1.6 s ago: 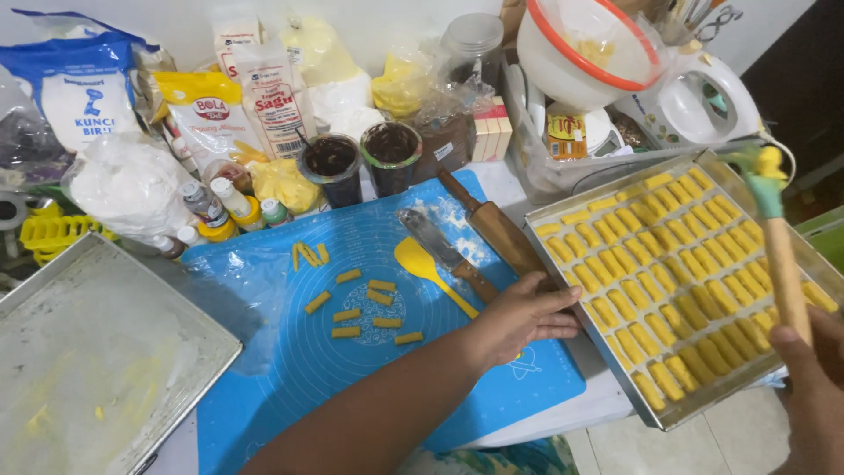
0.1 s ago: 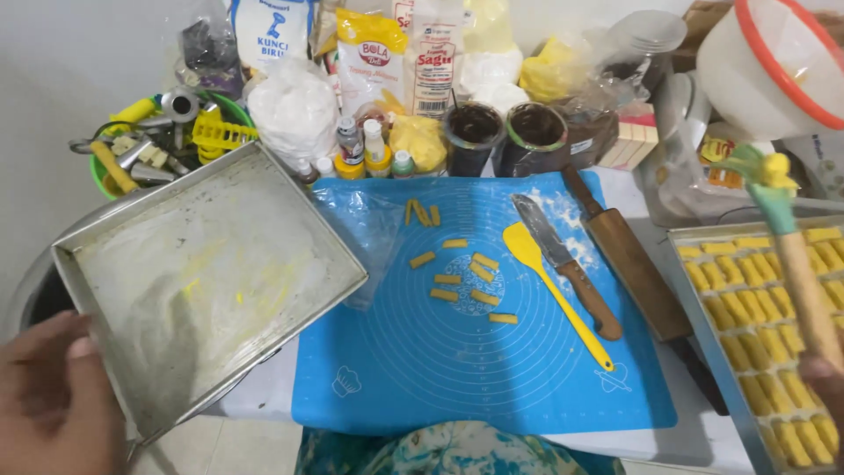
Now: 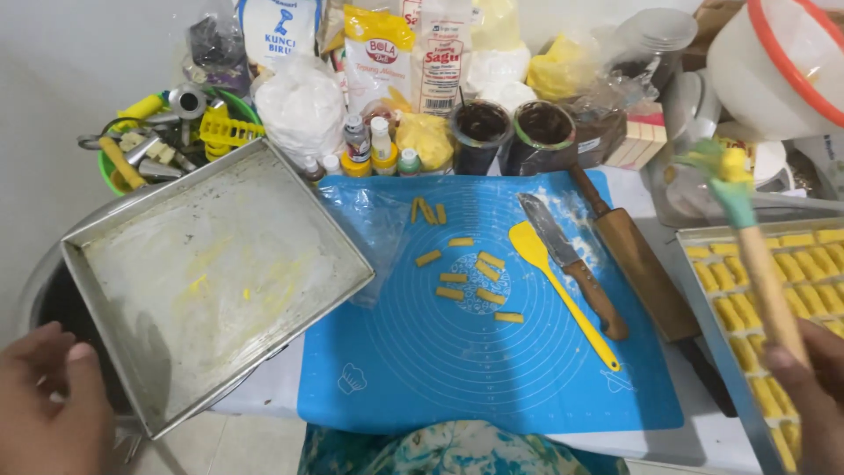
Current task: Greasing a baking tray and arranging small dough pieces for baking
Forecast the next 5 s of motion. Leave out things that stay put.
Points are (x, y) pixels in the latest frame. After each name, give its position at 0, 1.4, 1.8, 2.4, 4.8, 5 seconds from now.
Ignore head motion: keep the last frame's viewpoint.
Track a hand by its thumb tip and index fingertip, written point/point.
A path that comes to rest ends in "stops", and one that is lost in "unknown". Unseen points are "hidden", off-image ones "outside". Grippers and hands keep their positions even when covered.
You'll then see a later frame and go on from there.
greased square metal baking tray: (218, 284) hidden hidden hidden (205, 302) (205, 302)
green spatula with wooden handle: (758, 264) (185, 275) (213, 279) hidden hidden hidden
right hand: (754, 343)/(765, 317) (251, 288)/(248, 266) (225, 290)/(227, 271) (264, 286)/(264, 271) (728, 118)/(729, 112) (581, 172)/(589, 155)

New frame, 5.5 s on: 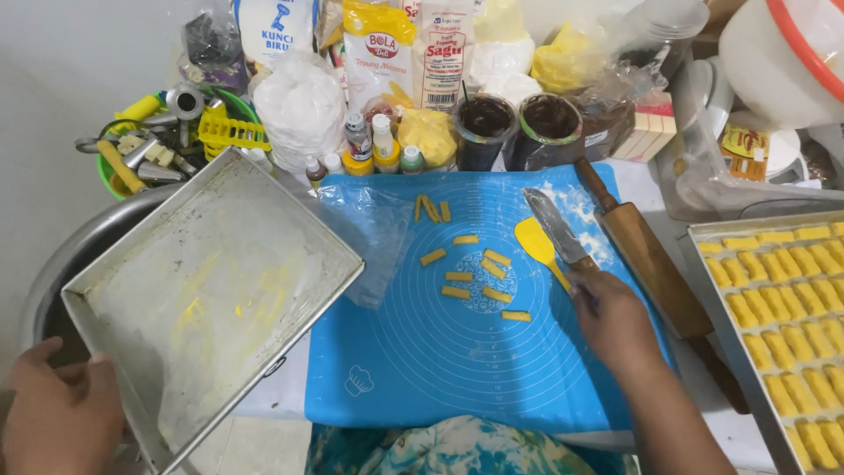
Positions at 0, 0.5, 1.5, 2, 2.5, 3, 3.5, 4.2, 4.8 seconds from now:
greased square metal baking tray: (211, 303) (203, 308) (516, 161) (463, 155) (473, 156) (458, 154) (468, 155) (466, 156) (446, 146)
small yellow dough stick: (516, 315) (516, 315) (515, 313) (514, 312) (534, 300) (556, 287) (534, 285) (501, 282) (502, 275)
left hand: (101, 357)/(49, 349) (83, 355)/(49, 336) (445, 292)/(445, 240) (440, 285)/(432, 239) (453, 289)/(443, 242) (451, 288)/(442, 247) (459, 287)/(453, 246) (457, 285)/(451, 244) (449, 278)/(437, 237)
right hand: (576, 292)/(567, 276) (559, 301)/(547, 285) (514, 313)/(517, 307) (515, 318)/(518, 311) (508, 319)/(493, 306) (552, 296)/(550, 279) (506, 290)/(489, 272) (520, 285)/(502, 277) (579, 263)/(569, 249)

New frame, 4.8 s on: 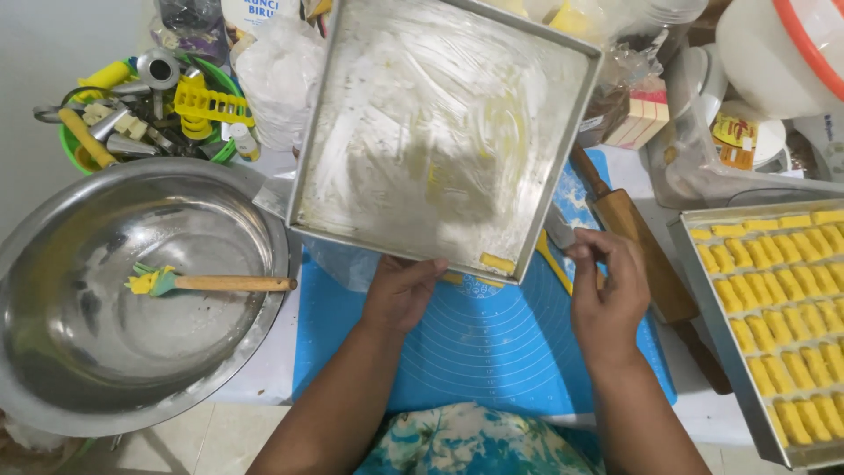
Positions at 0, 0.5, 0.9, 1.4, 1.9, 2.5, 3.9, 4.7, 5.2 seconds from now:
greased square metal baking tray: (442, 129) (416, 123) (424, 131) (428, 135) (434, 136) (436, 135) (441, 138) (369, 94) (385, 106)
small yellow dough stick: (497, 263) (486, 252) (488, 257) (488, 261) (490, 265) (491, 265) (492, 270) (484, 239) (481, 245)
small yellow dough stick: (491, 281) (483, 279) (481, 279) hidden hidden (549, 242) (497, 254) (487, 216) (485, 224)
left hand: (444, 266)/(432, 223) (434, 258)/(415, 214) (434, 262)/(418, 221) (435, 262)/(422, 220) (439, 264)/(424, 219) (440, 264)/(426, 222) (446, 265)/(438, 222) (417, 252)/(383, 201) (420, 253)/(390, 200)
right hand: (577, 251)/(568, 237) (475, 282)/(475, 273) (473, 284)/(472, 275) (475, 287)/(470, 281) (484, 284)/(472, 273) (546, 253)/(547, 236) (528, 256)/(498, 239) (512, 258)/(498, 245) (501, 270)/(490, 252)

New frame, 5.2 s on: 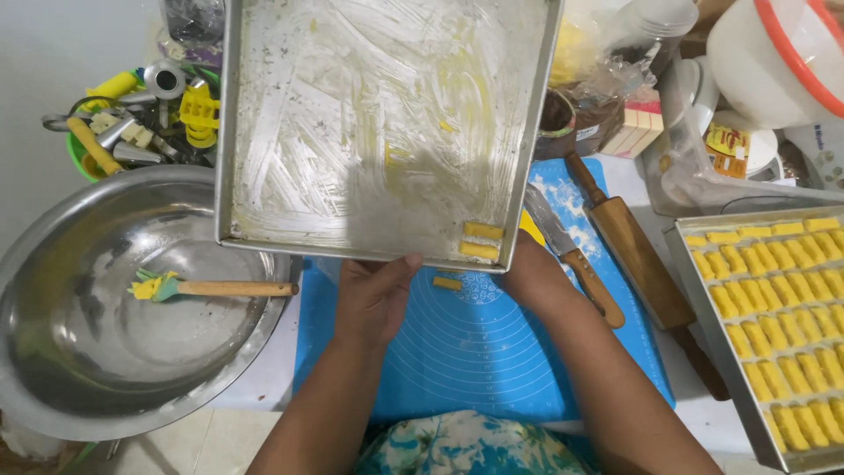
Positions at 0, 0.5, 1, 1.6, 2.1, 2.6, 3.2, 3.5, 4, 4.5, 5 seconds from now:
greased square metal baking tray: (385, 116) (399, 128) (406, 131) (418, 137) (418, 139) (417, 136) (420, 138) (422, 139) (424, 141) (429, 140) (437, 142)
small yellow dough stick: (479, 251) (478, 264) (481, 271) (489, 277) (489, 277) (488, 276) (490, 281) (491, 282) (491, 286) (494, 288) (496, 291)
small yellow dough stick: (483, 231) (483, 244) (486, 254) (492, 258) (492, 259) (490, 258) (495, 263) (496, 263) (498, 267) (500, 269) (503, 273)
small yellow dough stick: hidden hidden (537, 201) (494, 237) (495, 238) (490, 238) (496, 244) (502, 246) (503, 250) (506, 252) (510, 256)
left hand: (419, 259)/(389, 207) (428, 268)/(403, 219) (430, 273)/(407, 224) (440, 276)/(422, 229) (441, 276)/(422, 224) (439, 276)/(419, 223) (438, 278)/(420, 224) (438, 279)/(419, 229) (440, 281)/(421, 228) (442, 285)/(423, 232) (444, 287)/(428, 236)
right hand: (499, 276)/(488, 258) (491, 262)/(484, 249) (537, 215)/(538, 192) (504, 242)/(486, 219) (502, 243)/(487, 217) (498, 243)/(483, 219) (530, 221)/(492, 227) (562, 207)/(524, 204) (556, 207)/(514, 209) (552, 223)/(504, 236) (607, 201)/(563, 176)

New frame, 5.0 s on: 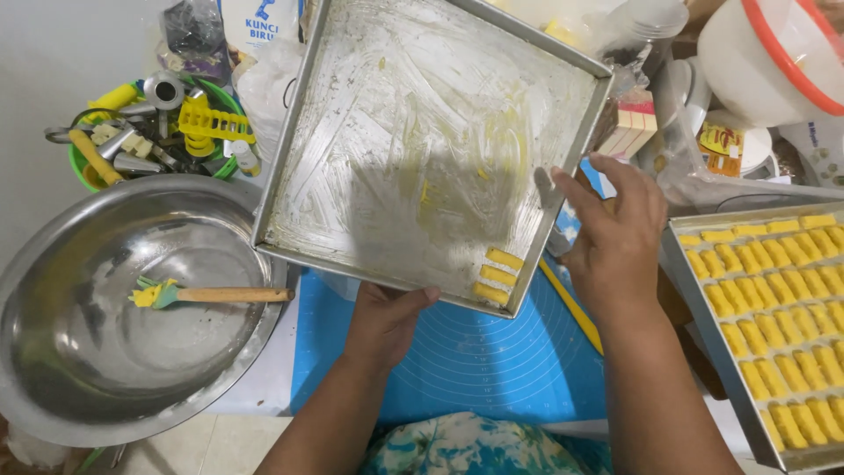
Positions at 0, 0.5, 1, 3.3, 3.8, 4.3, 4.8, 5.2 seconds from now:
greased square metal baking tray: (430, 148) (421, 144) (425, 142) (362, 122) (336, 132) (358, 145) (359, 148) (365, 151)
small yellow dough stick: (491, 294) (486, 287) (489, 290) (458, 250) (445, 264) (451, 274) (450, 278) (451, 283)
small yellow dough stick: (497, 276) (493, 270) (496, 273) (461, 231) (447, 245) (455, 254) (454, 259) (456, 265)
small yellow dough stick: (504, 259) (499, 253) (502, 256) (465, 212) (451, 226) (458, 236) (458, 241) (460, 248)
small yellow dough stick: hidden hidden hidden (490, 266) hidden hidden hidden (521, 224)
left hand: (439, 291)/(423, 240) (434, 286)/(415, 238) (437, 290)/(417, 237) (403, 260)/(378, 218) (384, 274)/(357, 222) (395, 283)/(367, 234) stops
right hand: (599, 203)/(554, 178) (608, 257)/(603, 211) (617, 271)/(612, 227) (735, 412)/(754, 409) (484, 275)/(473, 263) (481, 278)/(468, 273) (476, 273)/(467, 267) (515, 232)/(512, 215)

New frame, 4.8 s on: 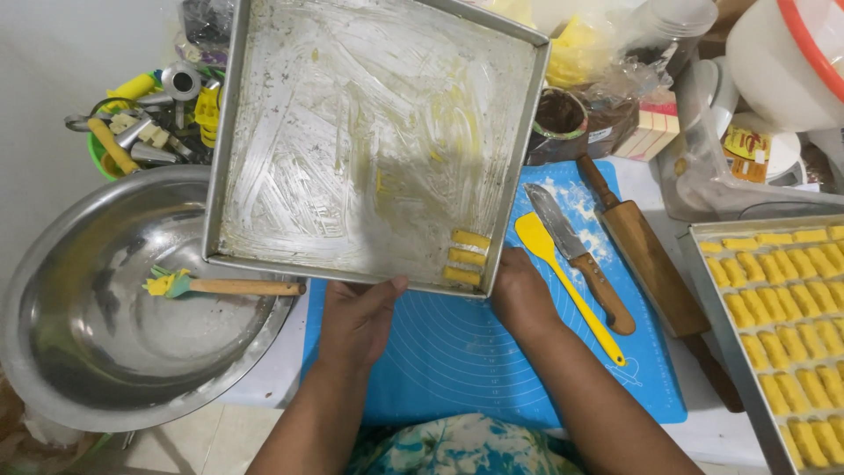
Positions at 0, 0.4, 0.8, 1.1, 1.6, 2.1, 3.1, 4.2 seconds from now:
greased square metal baking tray: (374, 142) (380, 146) (398, 152) (398, 150) (350, 131) (287, 117) (307, 127) (394, 150)
yellow silicone spatula: (563, 280) (563, 280) (563, 280) (563, 280) (563, 280) (551, 257) stops
small yellow dough stick: (462, 276) (463, 282) (475, 288) (476, 287) (451, 267) (422, 253) (429, 263) (472, 286)
small yellow dough stick: (467, 257) (468, 263) (481, 269) (482, 269) (455, 247) (423, 233) (432, 242) (477, 269)
small yellow dough stick: (471, 239) (473, 246) (484, 252) (485, 251) (459, 227) (426, 212) (435, 221) (484, 252)
small yellow dough stick: hidden (536, 224) (484, 231) (486, 232) (463, 207) (428, 191) (438, 202) (490, 234)
small yellow dough stick: hidden hidden hidden hidden hidden (468, 233) (472, 234) (506, 198)
left hand: (406, 281)/(378, 229) (410, 285)/(383, 231) (425, 288)/(398, 232) (425, 287)/(399, 228) (391, 275)/(368, 228) (355, 272)/(329, 230) (364, 277)/(335, 228) (424, 291)/(396, 232)
right hand: (487, 272)/(478, 265) (529, 231)/(526, 214) (494, 240)/(479, 217) (493, 238)/(477, 207) (571, 255)/(566, 244) (575, 284)/(559, 254) (490, 240)/(482, 225) (521, 207)/(511, 186)

